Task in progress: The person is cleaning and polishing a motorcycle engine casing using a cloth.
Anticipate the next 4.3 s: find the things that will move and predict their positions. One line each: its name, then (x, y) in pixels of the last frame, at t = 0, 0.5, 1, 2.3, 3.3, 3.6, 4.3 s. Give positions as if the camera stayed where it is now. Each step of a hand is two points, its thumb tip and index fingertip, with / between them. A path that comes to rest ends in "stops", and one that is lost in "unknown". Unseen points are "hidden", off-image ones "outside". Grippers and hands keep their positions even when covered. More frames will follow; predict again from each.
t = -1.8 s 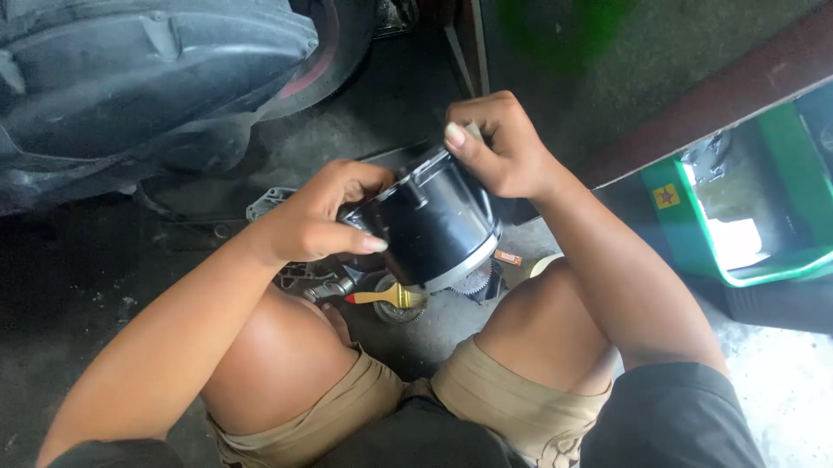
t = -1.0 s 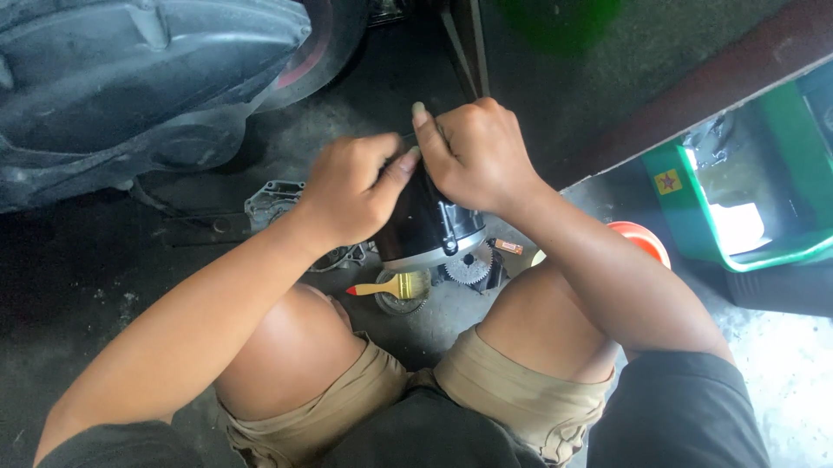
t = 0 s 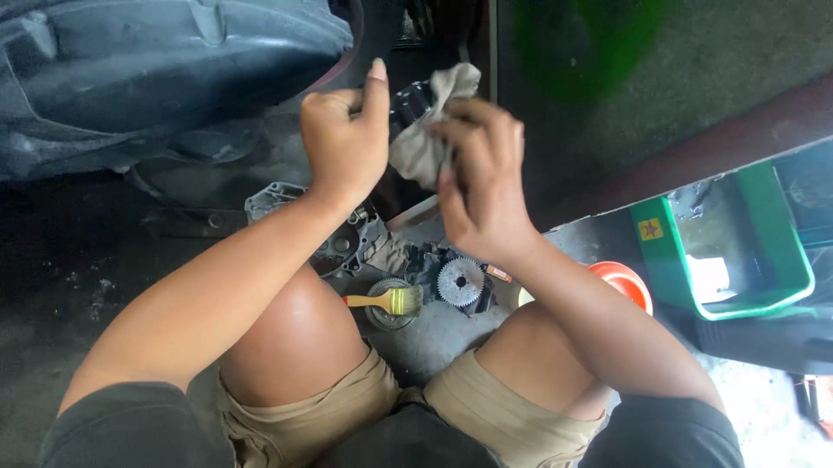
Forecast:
black engine casing: (410, 162) (407, 152) (400, 137) (414, 156) (396, 129) (393, 158) (398, 132)
beige cloth: (427, 130) (426, 121) (411, 123) (441, 94) (450, 100) (434, 100) (457, 96)
left hand: (380, 67)/(357, 140) (377, 70)/(366, 141) (350, 56)/(342, 125) (367, 64)/(349, 143) (328, 58)/(326, 135) (345, 67)/(336, 140) (321, 56)/(307, 137)
right hand: (449, 169)/(432, 130) (412, 186)/(404, 128) (410, 189)/(405, 141) (449, 174)/(449, 83) (450, 171)/(444, 109) (433, 177)/(419, 112) (469, 158)/(468, 95)

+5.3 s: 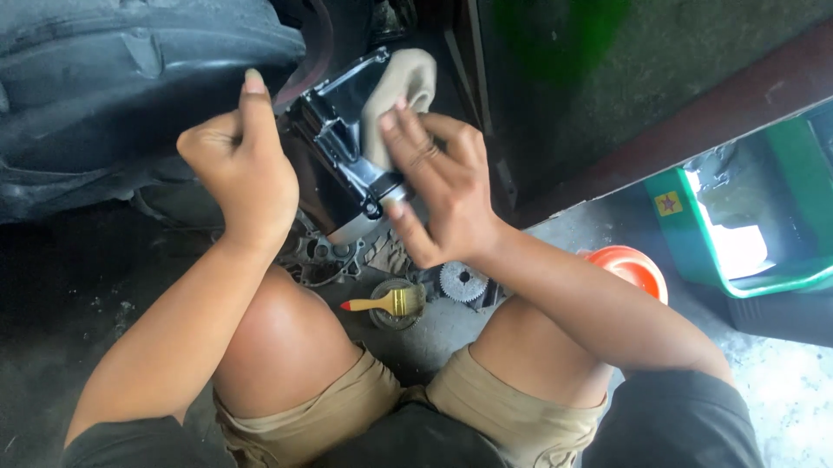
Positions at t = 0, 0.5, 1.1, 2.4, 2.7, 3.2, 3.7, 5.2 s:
black engine casing: (342, 149) (357, 173) (360, 163) (332, 153) (349, 175) (342, 172) (305, 147) (296, 145)
beige cloth: (396, 99) (381, 114) (403, 81) (407, 95) (410, 66) (407, 83) (365, 131) (384, 158)
left hand: (252, 81)/(250, 167) (281, 93)/(271, 179) (266, 87)/(268, 176) (211, 92)/(214, 184) (232, 105)/(234, 191) (220, 100)/(221, 195) (185, 89)/(187, 179) (148, 91)/(149, 182)
right hand: (393, 209)/(389, 123) (410, 174)/(382, 121) (428, 149)/(419, 83) (422, 185)/(412, 101) (434, 183)/(414, 88) (401, 214)/(404, 104) (370, 239)/(369, 148) (398, 234)/(379, 177)

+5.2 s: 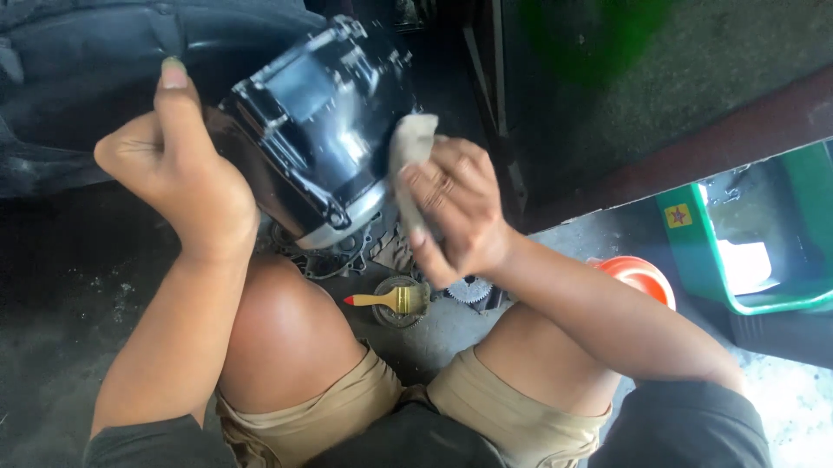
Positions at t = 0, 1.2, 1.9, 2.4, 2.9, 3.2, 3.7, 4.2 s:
black engine casing: (319, 137) (351, 153) (352, 151) (382, 183) (389, 213) (416, 215) (422, 226) (397, 199)
beige cloth: (411, 156) (408, 117) (435, 108) (446, 78) (461, 154) (469, 152) (431, 164) (396, 147)
left hand: (171, 71)/(168, 167) (248, 82)/(249, 178) (248, 80)/(238, 168) (295, 93)/(273, 179) (313, 101)/(326, 156) (355, 141)/(335, 188) (430, 172)/(387, 211) (378, 118)/(330, 182)
right hand: (421, 235)/(404, 175) (421, 183)/(416, 97) (438, 169)/(431, 120) (468, 116)/(447, 70) (480, 155)/(440, 161) (486, 144)/(460, 159) (443, 140)/(460, 184) (409, 173)/(401, 111)

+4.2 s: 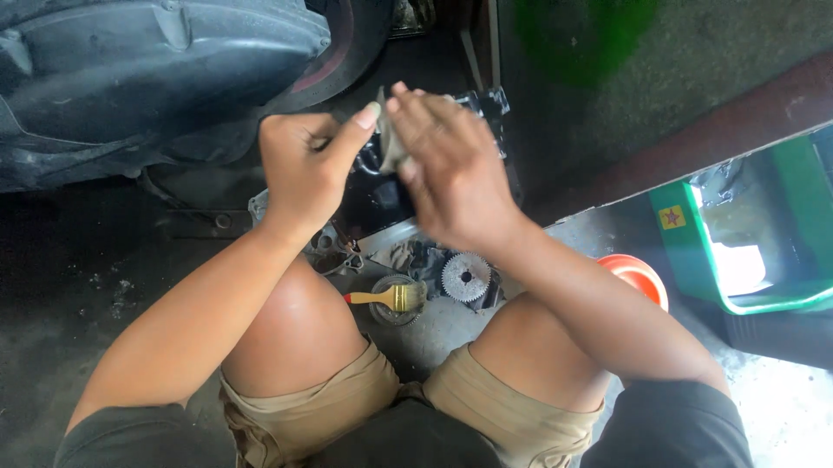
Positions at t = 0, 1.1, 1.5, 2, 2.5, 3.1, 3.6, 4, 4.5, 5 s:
black engine casing: (391, 189) (385, 156) (384, 167) (386, 155) (396, 133) (375, 140) (400, 137) (378, 140) (388, 150) (381, 150)
beige cloth: (389, 137) (415, 92) (380, 118) (379, 111) (359, 120) (382, 100) (363, 126) (382, 124) (353, 112) (397, 89)
left hand: (372, 110)/(326, 172) (342, 93)/(303, 168) (337, 97)/(295, 168) (332, 92)/(287, 164) (323, 92)/(285, 165) (307, 81)/(260, 158) (333, 91)/(298, 165) (304, 85)/(261, 158) (315, 91)/(275, 160) (322, 85)/(281, 164)
right hand: (402, 162)/(394, 102) (418, 142)/(416, 75) (403, 171)/(387, 101) (382, 188)/(363, 125) (381, 213)/(351, 161) (405, 171)/(382, 116) (361, 218)/(352, 171) (405, 188)/(388, 134) (380, 184)/(346, 137) (393, 162)/(394, 95)

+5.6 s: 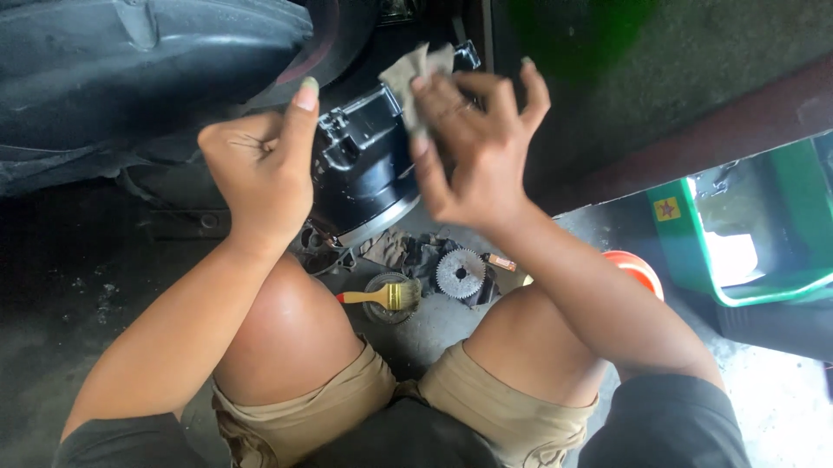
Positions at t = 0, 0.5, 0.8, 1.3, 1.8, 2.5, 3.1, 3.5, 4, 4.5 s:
black engine casing: (377, 156) (379, 169) (379, 164) (374, 150) (368, 149) (367, 141) (356, 127) (378, 153) (429, 167) (477, 183)
beige cloth: (414, 78) (374, 109) (391, 97) (408, 79) (412, 82) (396, 107) (408, 115) (426, 111) (504, 112) (584, 133)
left hand: (310, 91)/(278, 178) (327, 98)/(286, 182) (324, 97)/(291, 181) (299, 90)/(267, 178) (294, 90)/(254, 174) (278, 90)/(240, 172) (243, 80)/(202, 162) (274, 91)/(238, 174) (330, 90)/(271, 182) (391, 79)/(320, 194)
right hand: (417, 142)/(416, 83) (378, 186)/(369, 126) (402, 167)/(394, 97) (427, 137)/(412, 83) (414, 162)/(410, 90) (382, 205)/(373, 133) (426, 178)/(426, 159) (443, 197)/(426, 126) (520, 163)/(517, 103) (558, 207)/(590, 116)

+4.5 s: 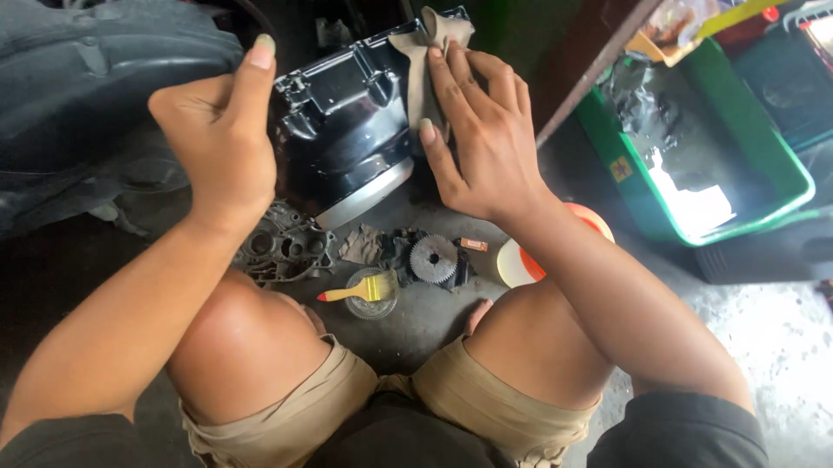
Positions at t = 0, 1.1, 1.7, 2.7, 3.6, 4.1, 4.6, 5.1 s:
black engine casing: (362, 124) (372, 189) (416, 208) (395, 150) (382, 124) (394, 93) (377, 87) (394, 55)
beige cloth: (427, 62) (455, 164) (443, 171) (381, 69) (390, 54) (386, 57) (410, 38) (401, 65)
left hand: (266, 46)/(226, 142) (338, 112)/(278, 174) (409, 222)/(423, 212) (404, 159)/(395, 114) (399, 131)/(391, 81) (406, 144)/(391, 90) (400, 134)/(377, 100) (391, 137)/(382, 108)
right hand: (424, 127)/(433, 51) (472, 130)/(495, 161) (456, 144)/(481, 172) (403, 118)/(387, 96) (404, 119)/(386, 82) (394, 145)/(375, 102) (405, 135)/(406, 62) (390, 163)/(392, 95)

